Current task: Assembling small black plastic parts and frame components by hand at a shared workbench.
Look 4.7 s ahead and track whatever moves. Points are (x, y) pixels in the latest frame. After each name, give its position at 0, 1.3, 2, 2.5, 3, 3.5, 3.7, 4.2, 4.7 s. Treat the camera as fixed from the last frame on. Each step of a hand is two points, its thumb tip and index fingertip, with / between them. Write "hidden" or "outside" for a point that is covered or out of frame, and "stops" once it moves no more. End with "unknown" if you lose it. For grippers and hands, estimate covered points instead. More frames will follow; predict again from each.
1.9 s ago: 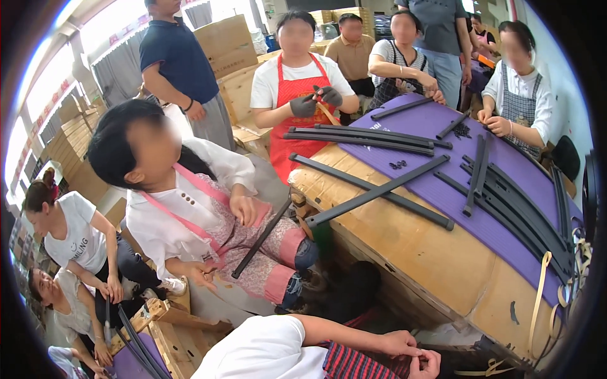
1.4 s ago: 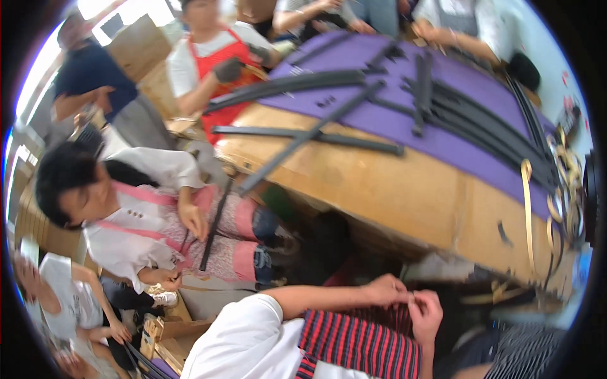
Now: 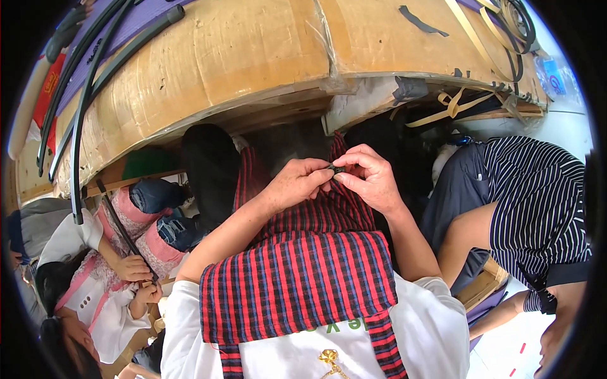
small black plastic corner connector: (336, 169) (331, 164) (327, 154) (324, 154) (323, 155) (330, 157) stops
short black adhesive strip: (422, 24) (422, 24) (422, 24) (422, 24) (386, 118) (350, 194) (355, 189) (347, 187) (345, 166)
left hand: (330, 170)/(334, 179) (337, 170)/(336, 171) (328, 161)/(327, 166) (323, 161)/(325, 165) (321, 161)/(322, 164) (331, 162)/(330, 164) stops
right hand: (341, 177)/(337, 165) (345, 168)/(341, 165) (438, 25)/(438, 17) (423, 12)/(420, 8) (479, 24)/(470, 14) (360, 184)/(355, 177) (360, 182)/(361, 173) (353, 186)/(351, 152) (342, 174)/(348, 144)

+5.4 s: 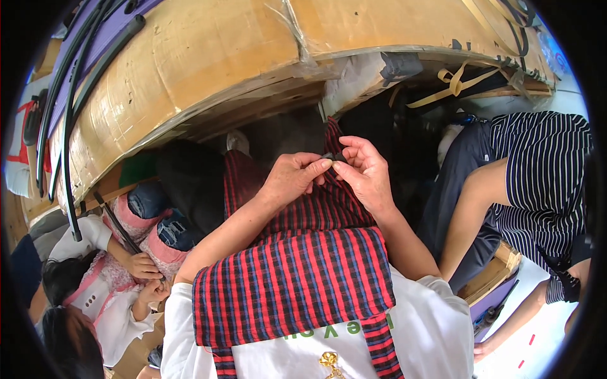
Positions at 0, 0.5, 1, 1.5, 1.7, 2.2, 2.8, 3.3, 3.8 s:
short black adhesive strip: (340, 158) (344, 158) (343, 161) (336, 174) (338, 168) (333, 172) (328, 177) (330, 175) (333, 178)
left hand: (330, 159)/(329, 166) (317, 160)/(325, 163) (314, 158)/(320, 159) (309, 155)/(319, 157) (308, 154)/(319, 156) (312, 151)/(321, 162) (319, 166)/(321, 165) (315, 162)/(316, 163) (311, 154)/(319, 155)
right hand: (337, 164)/(341, 141) (341, 165)/(346, 142) (347, 164)/(348, 148) (343, 173)/(339, 167) (341, 171)/(339, 159) (336, 169)/(346, 141) (332, 174)/(339, 157) (334, 187)/(336, 176) (338, 187)/(340, 187)

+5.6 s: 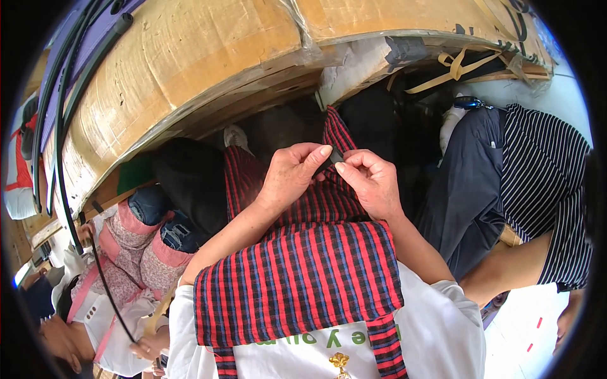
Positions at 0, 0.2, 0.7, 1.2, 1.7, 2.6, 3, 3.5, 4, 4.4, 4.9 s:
small black plastic corner connector: (332, 156) (331, 157) (332, 156) (331, 153) (327, 157) (328, 156) (323, 154) (321, 148) (322, 141) (326, 146) (322, 149)
short black adhesive strip: (338, 161) (336, 162) (336, 160) (335, 159) (334, 158) (335, 160) (331, 156) (328, 149) (330, 141) (328, 148) (325, 156)
left hand: (328, 146)/(329, 154) (327, 147)/(328, 154) (327, 147)/(328, 154) (323, 143)/(327, 151) (320, 132)/(327, 159) (321, 141)/(326, 168) (311, 141)/(323, 163) (306, 135)/(321, 155) (308, 130)/(321, 149) (320, 133)/(324, 149) (320, 139)/(321, 147)

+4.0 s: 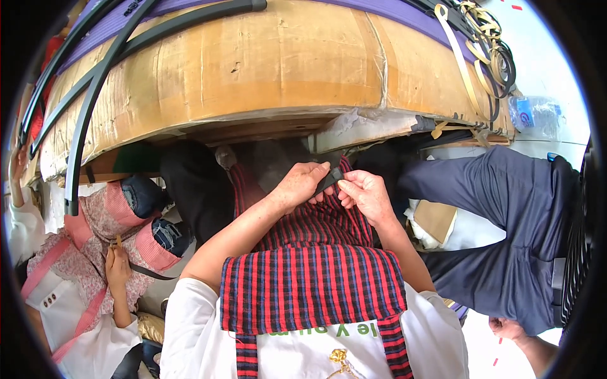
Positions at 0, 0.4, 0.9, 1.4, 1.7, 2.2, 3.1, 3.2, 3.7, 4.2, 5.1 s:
small black plastic corner connector: (333, 175) (336, 180) (332, 182) (334, 177) (329, 175) (332, 179) (329, 184) (328, 186) (320, 166) (324, 179) (318, 176)
short black adhesive strip: (339, 177) (337, 182) (336, 187) (341, 181) (339, 179) (342, 184) (348, 164) (345, 169) (327, 156) (334, 160) (334, 159)
left hand: (327, 164)/(330, 182) (337, 168)/(332, 183) (333, 174)/(328, 181) (332, 172)/(331, 184) (327, 172)/(329, 183) (331, 182)/(331, 189) (327, 186)/(324, 192) (326, 187)/(323, 194) (321, 172)/(321, 180) (321, 175)/(322, 183) (310, 174)/(320, 176)
right hand: (341, 181)/(340, 181) (339, 181)/(338, 185) (338, 185)/(337, 189) (345, 173)/(340, 178) (340, 168)/(336, 173) (341, 173)/(338, 179) (347, 179)/(350, 170) (340, 183)/(344, 175) (324, 166)/(327, 161) (325, 170)/(330, 162) (329, 172)/(330, 163)

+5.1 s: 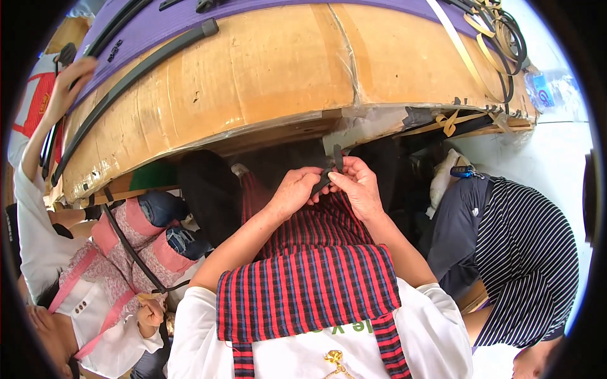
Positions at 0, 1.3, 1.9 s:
short black adhesive strip: (339, 159) (333, 180) (336, 183)
left hand: (315, 176)/(328, 177) (319, 163)/(329, 184) (330, 170)/(331, 189)
right hand: (334, 173)/(336, 163) (338, 190)/(337, 191) (339, 188)/(340, 190)

